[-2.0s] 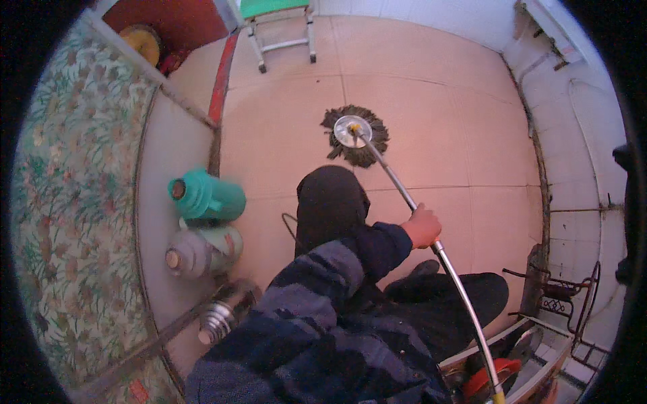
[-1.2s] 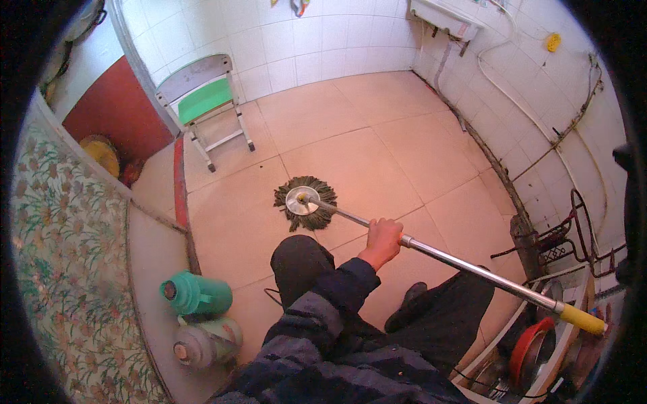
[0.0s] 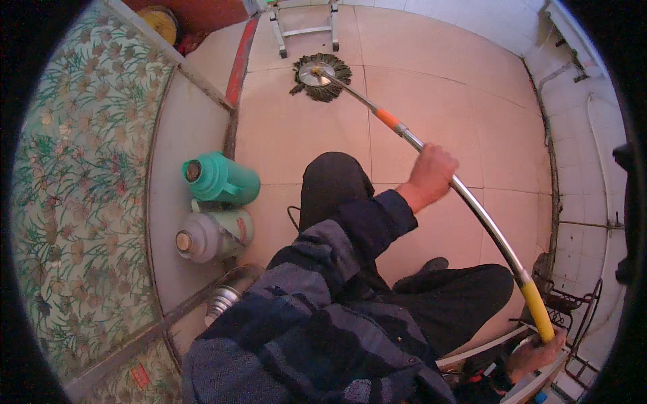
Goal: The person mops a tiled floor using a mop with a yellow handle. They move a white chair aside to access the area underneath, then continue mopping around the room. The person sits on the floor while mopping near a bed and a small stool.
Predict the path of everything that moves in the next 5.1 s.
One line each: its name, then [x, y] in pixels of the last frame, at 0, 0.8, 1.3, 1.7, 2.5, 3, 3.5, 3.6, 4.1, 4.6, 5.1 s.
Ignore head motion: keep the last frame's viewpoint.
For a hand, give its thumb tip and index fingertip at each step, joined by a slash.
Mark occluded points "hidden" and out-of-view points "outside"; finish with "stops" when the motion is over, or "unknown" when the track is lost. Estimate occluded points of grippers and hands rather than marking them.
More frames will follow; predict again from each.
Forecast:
mop with yellow handle grip: [387, 119] [344, 99] [349, 121] [366, 163] [347, 151] [364, 166] [365, 133] [376, 125] [393, 108] [409, 143] [400, 110]
left hand: [450, 175]/[448, 173] [422, 143]/[422, 140] [426, 175]/[421, 170] [446, 224]/[442, 219] [428, 194]/[423, 191] [431, 190]/[432, 188] [438, 180]/[439, 178] [441, 176]/[442, 172] [437, 158]/[437, 156] [466, 212]/[462, 206] [456, 175]/[447, 169]
right hand: [549, 328]/[554, 329] [557, 279]/[564, 275] [548, 284]/[562, 276] [574, 315]/[579, 305] [562, 269]/[575, 256] [568, 267]/[576, 257] [557, 288]/[573, 282] [554, 295]/[570, 292] [530, 312]/[533, 313] [557, 359]/[548, 356] [525, 362]/[525, 356]

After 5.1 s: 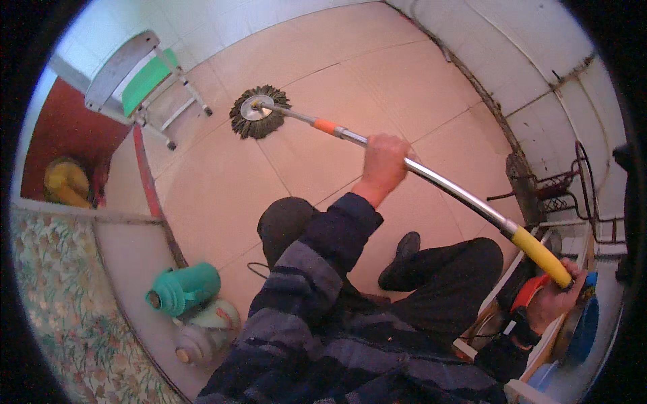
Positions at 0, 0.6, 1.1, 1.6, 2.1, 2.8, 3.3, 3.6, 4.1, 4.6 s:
mop with yellow handle grip: [325, 126] [344, 167] [340, 169] [343, 170] [345, 169] [352, 167] [350, 178] stops
left hand: [413, 156]/[402, 156] [436, 202]/[427, 203] [421, 212]/[415, 210] [415, 214]/[409, 213] [417, 214]/[411, 211] [428, 210]/[420, 206] [423, 225]/[417, 219] [426, 222]/[419, 215] [421, 224]/[414, 218] [419, 223]/[411, 216]
right hand: [576, 271]/[572, 267] [599, 320]/[595, 300] [473, 296]/[479, 283] unknown

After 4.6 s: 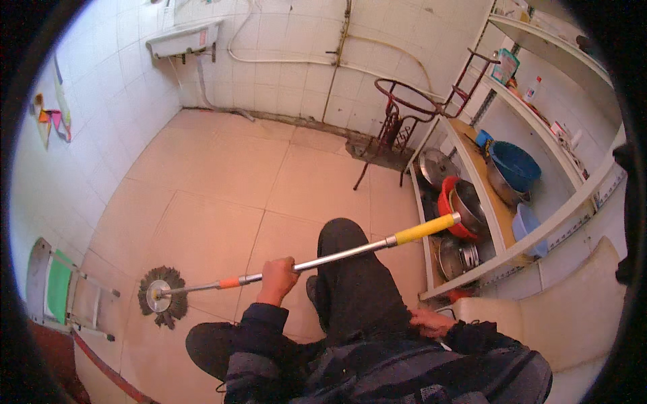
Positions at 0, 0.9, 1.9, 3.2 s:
black smartphone: hidden hidden [442, 292] [337, 186]
left hand: [299, 267]/[291, 268] [306, 266]/[302, 267] [290, 252]/[281, 255] [287, 273]/[283, 271]
right hand: [410, 322]/[401, 318] [412, 319]/[411, 282] [456, 305]/[451, 275] [350, 175]/[330, 179]

